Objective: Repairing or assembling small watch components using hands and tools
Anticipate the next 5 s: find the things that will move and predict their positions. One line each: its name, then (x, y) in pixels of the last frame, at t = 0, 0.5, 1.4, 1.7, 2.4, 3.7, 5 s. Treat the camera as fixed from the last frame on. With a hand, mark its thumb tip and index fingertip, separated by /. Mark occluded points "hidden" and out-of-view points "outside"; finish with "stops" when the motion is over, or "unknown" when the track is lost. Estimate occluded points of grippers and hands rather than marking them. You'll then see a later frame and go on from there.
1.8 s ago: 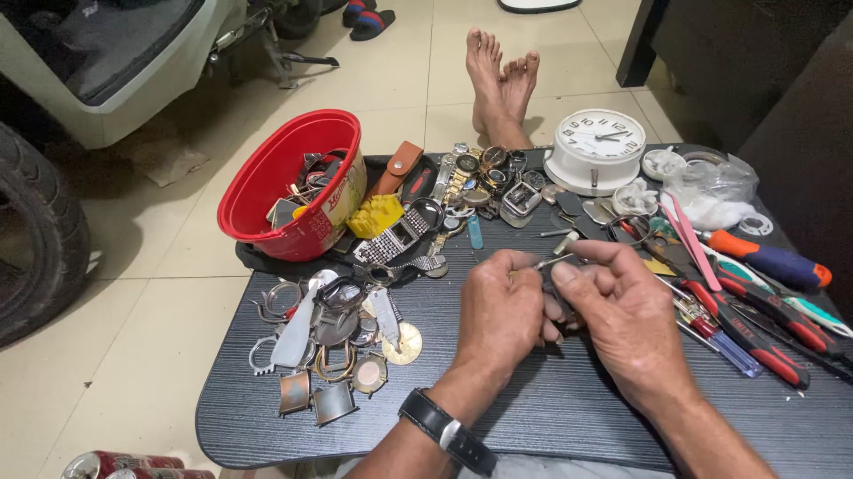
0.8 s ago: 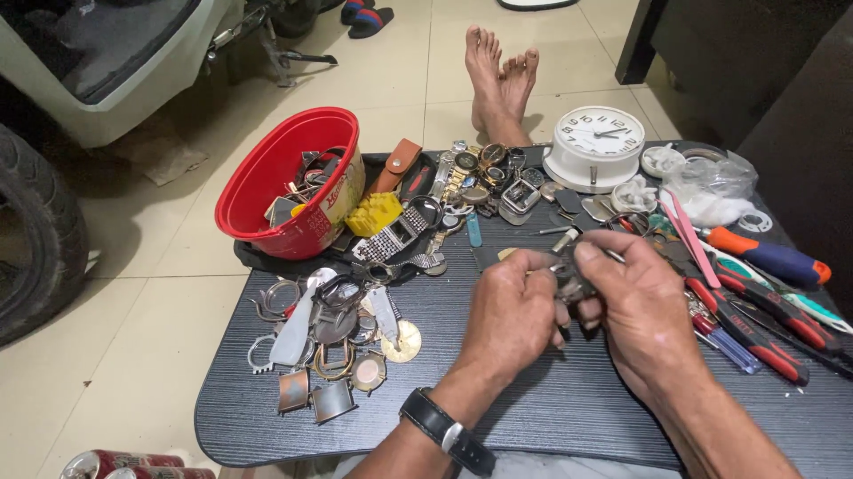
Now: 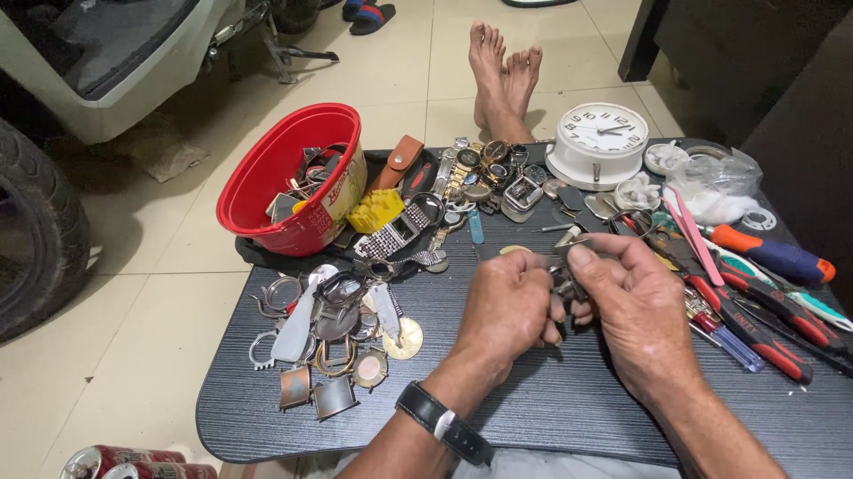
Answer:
small dark piece of sandpaper: (573, 281) (568, 280) (575, 275) (572, 277) (580, 270) (589, 267) (590, 274)
left hand: (540, 279)/(561, 279) (539, 273)/(559, 272) (546, 270)/(565, 275) (544, 271)/(567, 275) (554, 270)/(557, 263) (565, 277)/(568, 274) (563, 277)/(569, 270)

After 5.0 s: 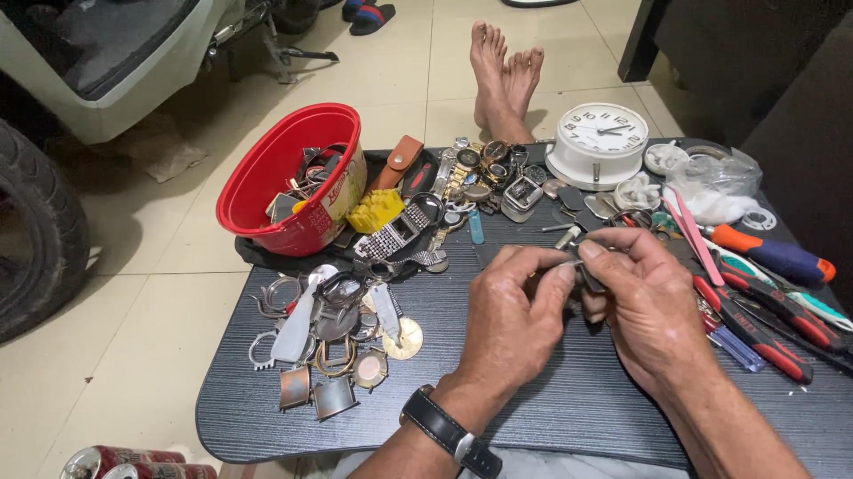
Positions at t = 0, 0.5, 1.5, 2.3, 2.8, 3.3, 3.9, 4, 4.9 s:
silver metal watch case: (572, 267) (579, 270) (568, 267) (575, 274) (585, 284) (580, 274) (571, 268) stops
small dark piece of sandpaper: (590, 274) (591, 251) (581, 274) (588, 258) (594, 250) (595, 254) (586, 259) stops
left hand: (564, 277)/(570, 270) (578, 283)/(581, 269) (561, 275)/(572, 279) (564, 283)/(576, 282) (575, 296)/(583, 300) (566, 281)/(576, 280) (558, 275)/(568, 274) stops
right hand: (591, 255)/(588, 238) (606, 244)/(605, 235) (582, 258)/(581, 241) (588, 247)/(592, 236) (595, 249)/(609, 232) (595, 249)/(606, 233) (585, 250)/(604, 234) (577, 253)/(589, 238) (584, 248)/(600, 236)

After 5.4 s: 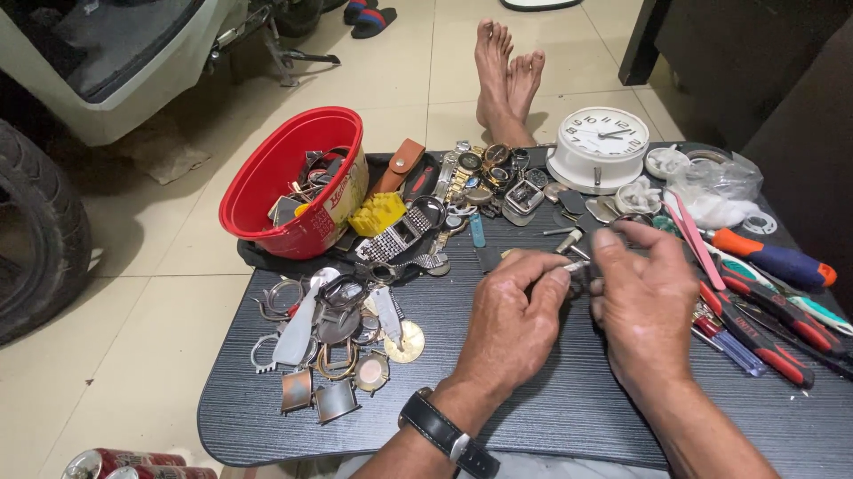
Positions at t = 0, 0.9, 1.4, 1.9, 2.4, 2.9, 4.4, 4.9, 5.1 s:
small dark piece of sandpaper: (598, 253) (583, 262) (590, 263) (589, 281) (589, 283) (583, 283) (591, 279) (583, 284) (593, 276)
left hand: (559, 279)/(571, 273) (554, 281)/(564, 283) (561, 281)/(573, 276) (549, 273)/(543, 246) (552, 273)/(558, 279) (544, 266)/(549, 263) (556, 267)/(556, 280) (548, 265)/(549, 274) (554, 269)/(558, 279)
right hand: (605, 240)/(614, 229) (582, 254)/(589, 241) (595, 246)/(601, 232) (588, 259)/(596, 237) (586, 262)/(592, 236) (580, 268)/(587, 236) (589, 253)/(598, 233) (582, 270)/(594, 236) (593, 254)/(602, 234)

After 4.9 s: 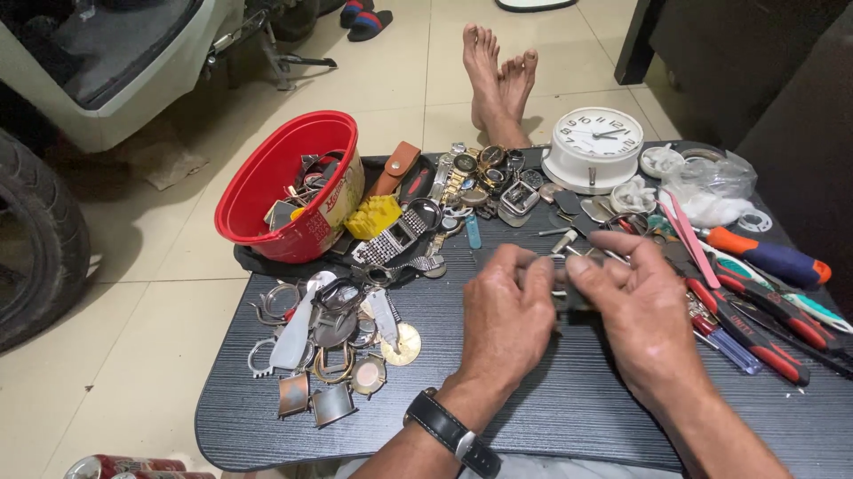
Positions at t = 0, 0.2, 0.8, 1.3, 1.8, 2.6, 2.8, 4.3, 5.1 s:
silver metal watch case: (560, 275) (567, 277) (569, 279) (564, 277) (579, 281) (579, 283) (576, 280) (572, 279) (554, 267)
small dark piece of sandpaper: (578, 285) (588, 276) (590, 281) (588, 277) (597, 271) (599, 271) (594, 281) (588, 277) (573, 287)
left hand: (544, 266)/(544, 275) (549, 270)/(554, 279) (551, 271)/(555, 281) (553, 269)/(558, 267) (570, 279)/(578, 269) (566, 275)/(570, 271) (560, 275)/(563, 281) (557, 273)/(565, 270) (543, 262)/(542, 271)
right hand: (577, 270)/(589, 236) (588, 254)/(596, 234) (587, 259)/(592, 237) (585, 256)/(594, 234) (597, 248)/(599, 236) (603, 249)/(610, 233) (594, 262)/(595, 240) (592, 259)/(588, 231) (574, 271)/(575, 241)

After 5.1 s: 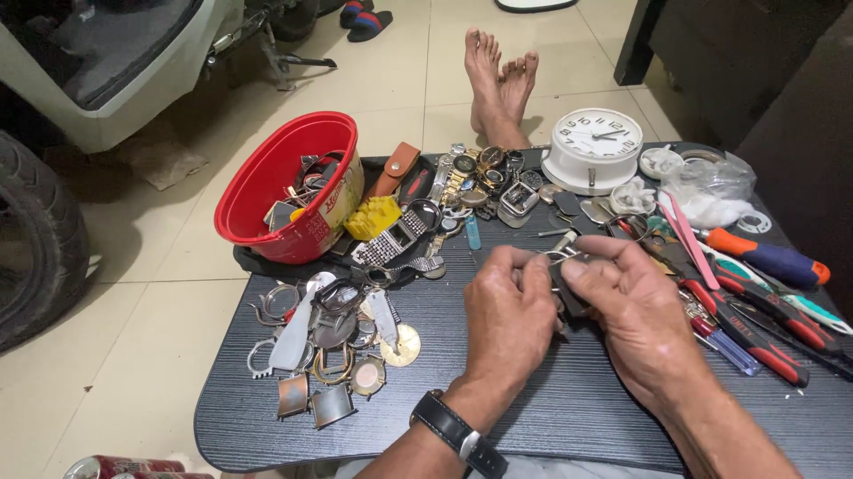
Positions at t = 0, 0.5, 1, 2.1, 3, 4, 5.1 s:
silver metal watch case: (554, 269) (575, 278) (571, 277) (580, 275) (546, 260) (557, 274) (571, 274)
small dark piece of sandpaper: (573, 289) (595, 268) (593, 273) (596, 267) (574, 285) (586, 281) (591, 270)
left hand: (544, 264)/(543, 273) (563, 273)/(561, 287) (550, 272)/(560, 278) (567, 276)/(569, 276) (530, 261)/(535, 251) (548, 276)/(556, 276) (561, 273)/(561, 270)
right hand: (574, 274)/(576, 243) (599, 251)/(601, 236) (594, 255)/(586, 236) (596, 245)/(594, 230) (581, 262)/(576, 241) (585, 256)/(581, 241) (588, 247)/(586, 237)

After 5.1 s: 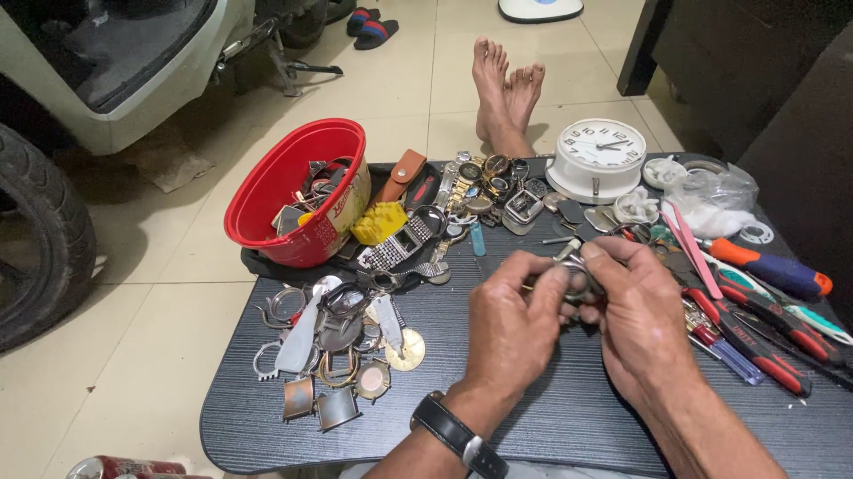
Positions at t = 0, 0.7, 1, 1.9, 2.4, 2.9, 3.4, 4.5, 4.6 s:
small dark piece of sandpaper: (593, 275) (578, 287) (587, 285) (583, 278) (581, 280) (583, 284) (582, 284) (591, 281) (582, 288)
left hand: (564, 278)/(564, 275) (551, 271)/(553, 265) (559, 277)/(567, 276) (558, 287)/(567, 264) (553, 286)/(566, 268) (554, 294)/(567, 276) (554, 289)/(566, 278) (553, 283)/(526, 232) (545, 279)/(548, 255)

